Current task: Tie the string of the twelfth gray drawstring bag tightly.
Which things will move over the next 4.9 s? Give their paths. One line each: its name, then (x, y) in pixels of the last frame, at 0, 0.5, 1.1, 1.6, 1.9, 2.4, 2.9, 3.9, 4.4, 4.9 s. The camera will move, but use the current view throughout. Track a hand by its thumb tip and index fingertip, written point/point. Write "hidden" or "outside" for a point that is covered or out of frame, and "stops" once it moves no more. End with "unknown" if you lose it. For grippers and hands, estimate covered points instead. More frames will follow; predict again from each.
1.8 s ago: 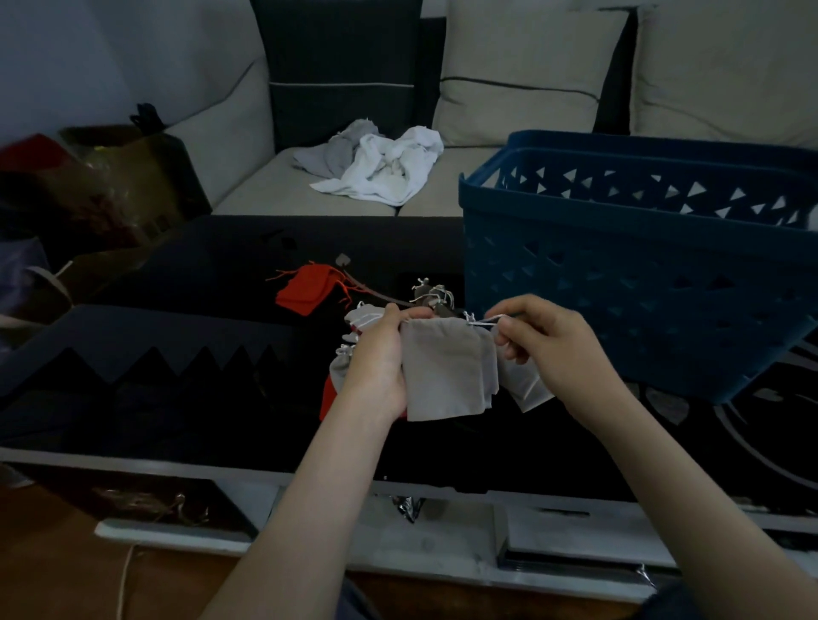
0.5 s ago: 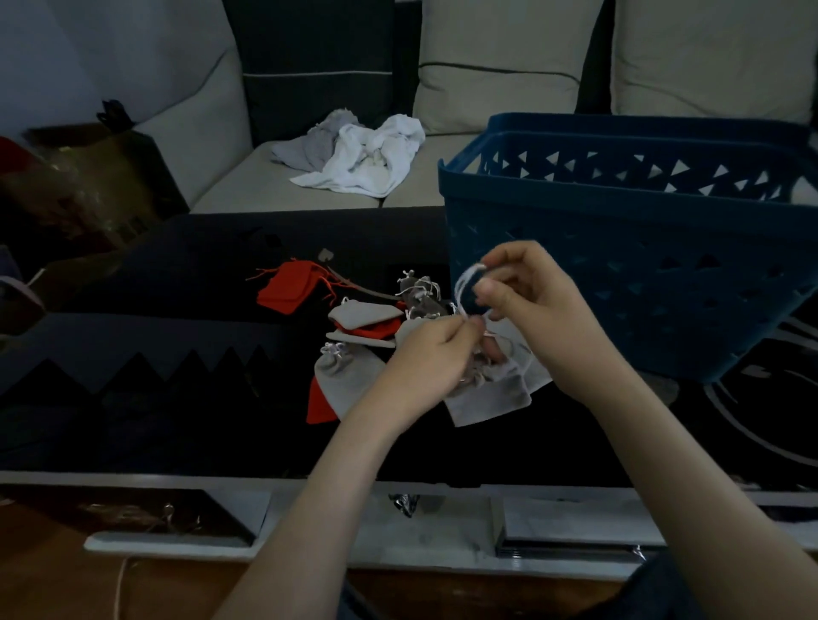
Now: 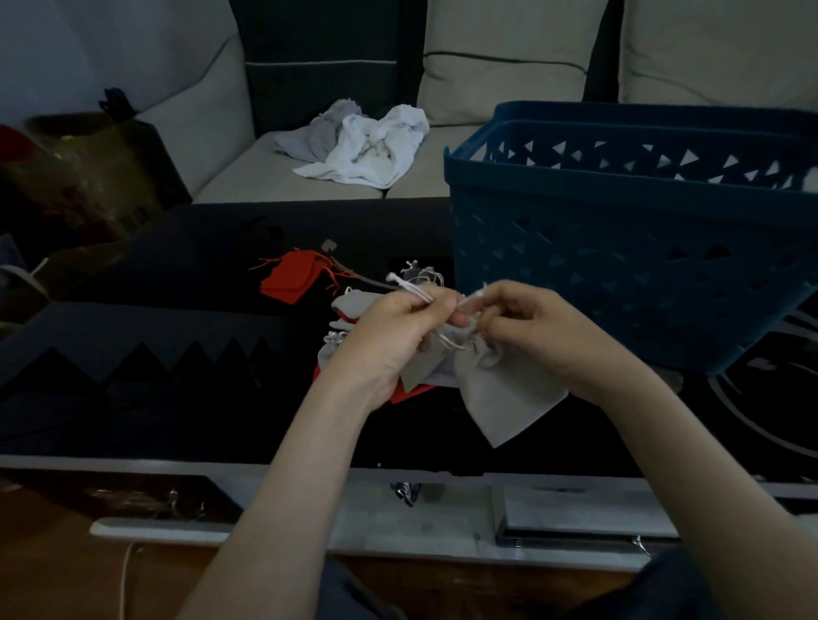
gray drawstring bag: (507, 387) (491, 381) (489, 384) (483, 324) (461, 347) (438, 366) (450, 385) (476, 382) (444, 362) (428, 373)
left hand: (452, 298)/(471, 310) (451, 298)/(443, 304) (464, 292)/(465, 297) (396, 300)/(420, 309) (396, 292)/(415, 315) (435, 273)/(463, 264) (458, 305)/(459, 307) (472, 315)/(466, 323) (439, 279)/(461, 283) (438, 290)/(465, 315)
right hand: (477, 327)/(461, 318) (475, 317)/(467, 331) (469, 306)/(444, 314) (548, 240)/(563, 270) (521, 253)/(529, 259) (452, 309)/(449, 322) (457, 315)/(459, 330) (455, 294)/(458, 298) (440, 303)/(433, 295) (460, 321)/(469, 351)

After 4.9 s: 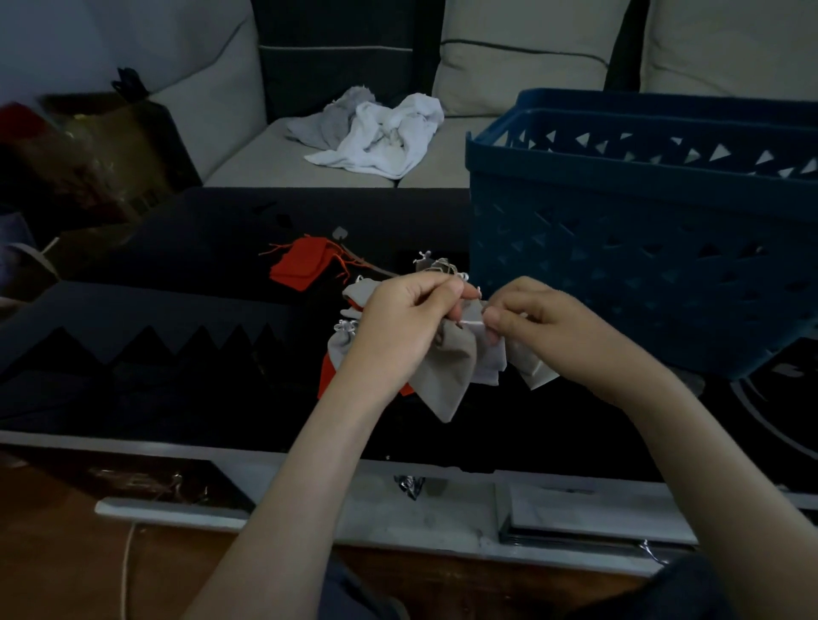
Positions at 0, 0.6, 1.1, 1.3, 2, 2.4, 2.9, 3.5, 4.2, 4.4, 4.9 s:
gray drawstring bag: (444, 366) (459, 375) (457, 372) (456, 370) (459, 374) (463, 355) (477, 361) (476, 372) (486, 376) (488, 377) (502, 366)
left hand: (457, 280)/(486, 307) (457, 291)/(478, 299) (477, 284)/(478, 309) (461, 281)/(470, 310) (468, 292)/(484, 307) (467, 283)/(487, 298) (475, 294)/(490, 300) (476, 299)/(486, 302) (479, 312)/(485, 312) stops
right hand: (478, 314)/(486, 345) (471, 305)/(464, 291) (466, 297)/(473, 303) (464, 294)/(470, 298) (471, 295)/(467, 287) (470, 298)/(476, 323) (480, 295)/(481, 322) (481, 312)/(489, 317) (486, 305)/(483, 321) (478, 316)/(485, 327) (488, 304)/(487, 312)

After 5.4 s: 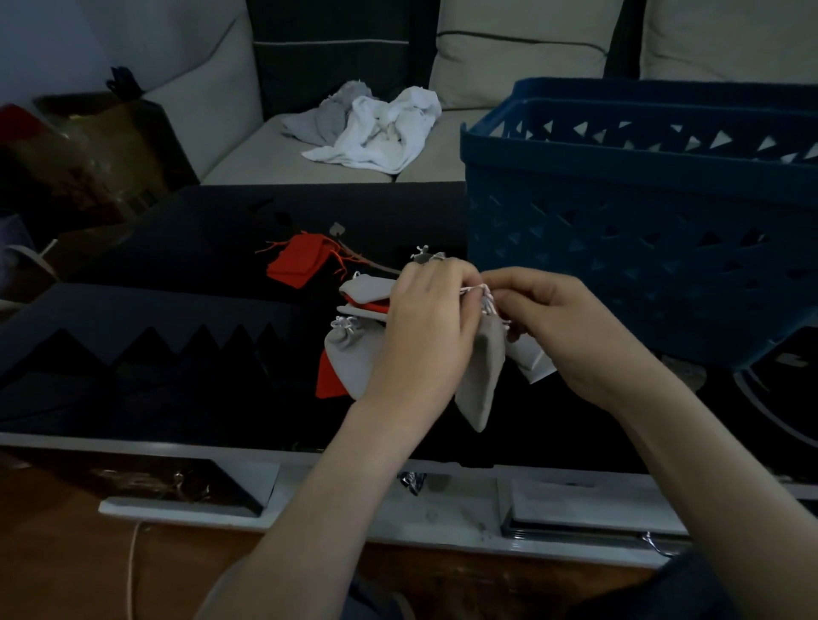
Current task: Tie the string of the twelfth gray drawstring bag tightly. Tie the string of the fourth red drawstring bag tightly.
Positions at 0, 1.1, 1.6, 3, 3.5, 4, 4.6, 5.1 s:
gray drawstring bag: (482, 368) (485, 350) (471, 284) (417, 290) stops
red drawstring bag: (299, 257) (299, 257) (299, 257) (302, 234) (400, 235) (475, 299) (488, 335) (524, 354)
left hand: (473, 285)/(472, 288) (457, 272)/(451, 281) (434, 253)/(442, 271) (289, 244)/(290, 247) (381, 200)/(389, 254) (421, 248)/(460, 244) (438, 265)/(465, 293) (513, 343)/(507, 366)
right hand: (491, 292)/(458, 289) (489, 273)/(480, 284) (493, 231)/(488, 238) (334, 255)/(337, 262) (428, 217)/(417, 215) (507, 246)/(477, 246) (519, 241)/(511, 256) (457, 296)/(462, 295)

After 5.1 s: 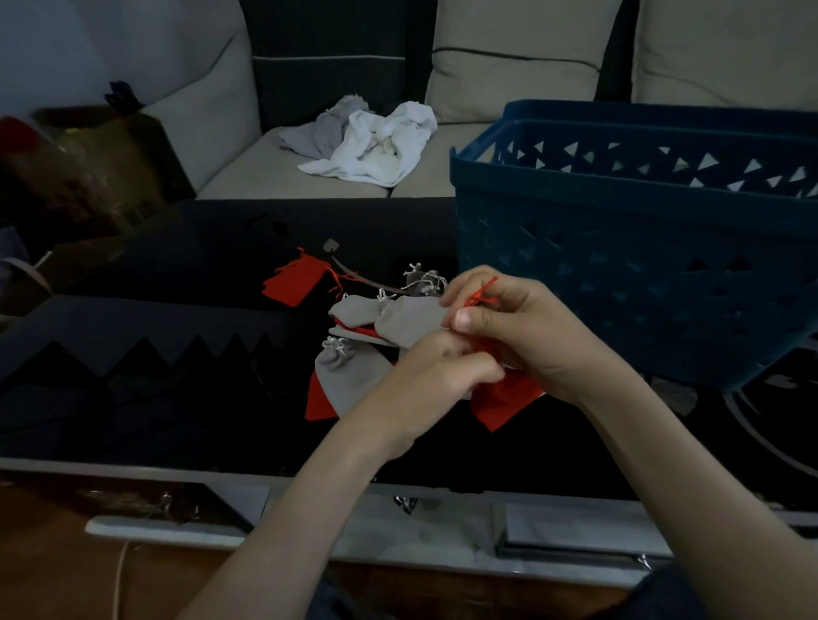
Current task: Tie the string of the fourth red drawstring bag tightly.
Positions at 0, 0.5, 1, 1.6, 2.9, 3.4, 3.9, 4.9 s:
red drawstring bag: (505, 390) (478, 370) (457, 381) (474, 375) (500, 409) (476, 380) (457, 344) (445, 387)
left hand: (501, 369)/(492, 396) (443, 300)/(476, 339) (430, 293)/(455, 306) (446, 312)/(459, 304) (458, 317)/(459, 314) (453, 307)/(454, 305) (402, 282)/(417, 304) (439, 293)/(455, 287)
right hand: (443, 323)/(448, 323) (461, 311)/(458, 321) (433, 337)/(432, 303) (449, 317)/(449, 300) (458, 329)/(451, 332) (473, 296)/(437, 307) (495, 287)/(498, 304) (453, 316)/(449, 327)

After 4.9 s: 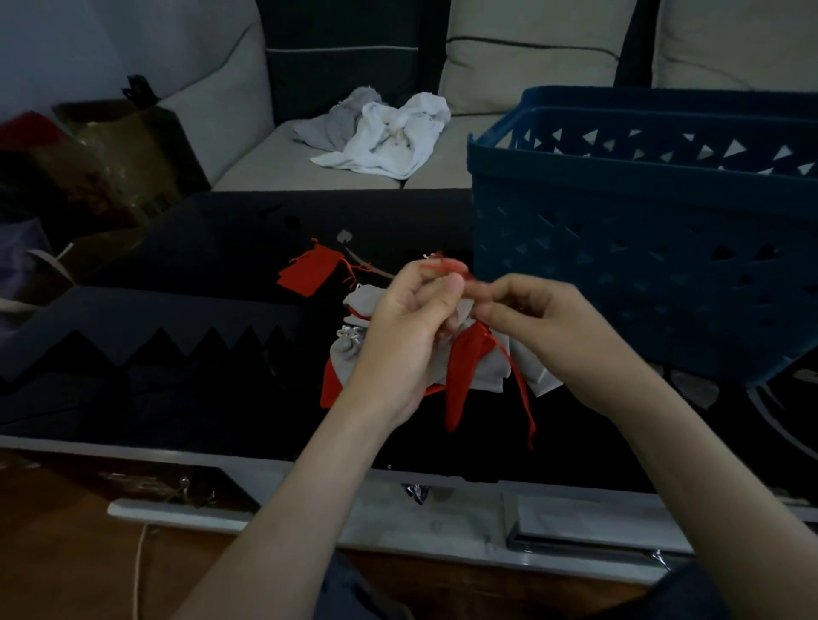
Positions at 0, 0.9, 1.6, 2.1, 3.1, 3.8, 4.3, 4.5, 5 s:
red drawstring bag: (465, 371) (478, 388) (460, 385) (477, 378) (445, 353) (464, 385) (464, 381) (460, 386) (469, 382)
left hand: (456, 280)/(473, 274) (466, 304)/(466, 326) (461, 294)/(461, 286) (475, 323)/(480, 331) (447, 290)/(468, 286) (462, 305)/(484, 313) (472, 314)/(489, 328) (470, 317)/(483, 334) (460, 316)/(480, 315)
right hand: (470, 304)/(466, 315) (464, 311)/(459, 309) (458, 311)/(455, 290) (463, 300)/(476, 281) (480, 303)/(494, 342) (472, 325)/(469, 323) (472, 325)/(471, 313) (469, 329)/(470, 305) (463, 318)/(464, 322)

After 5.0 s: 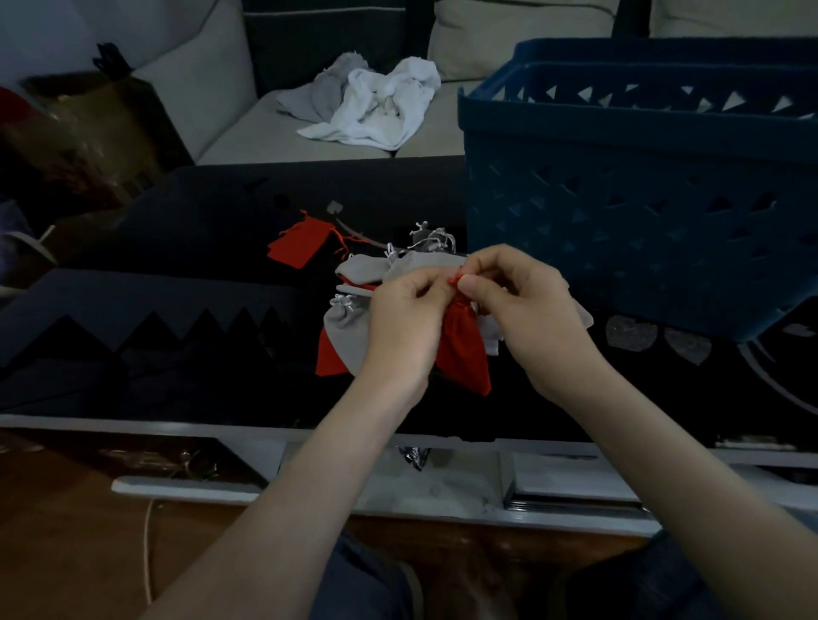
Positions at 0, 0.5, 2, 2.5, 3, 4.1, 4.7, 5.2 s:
red drawstring bag: (464, 343) (476, 346) (489, 340) (458, 343) (463, 347) (508, 349) (510, 345) (497, 340)
left hand: (453, 277)/(474, 275) (475, 274)/(496, 275) (468, 277)/(486, 292) (457, 268)/(484, 271) (454, 267)/(479, 274) (481, 272)/(495, 280) (481, 303)/(484, 297) (475, 281)/(470, 260)
right hand: (456, 278)/(457, 281) (471, 277)/(467, 269) (483, 267)/(482, 267) (473, 284)/(467, 290) (484, 317)/(488, 308) (482, 276)/(477, 299) (483, 279)/(481, 299) (481, 277)/(486, 289)

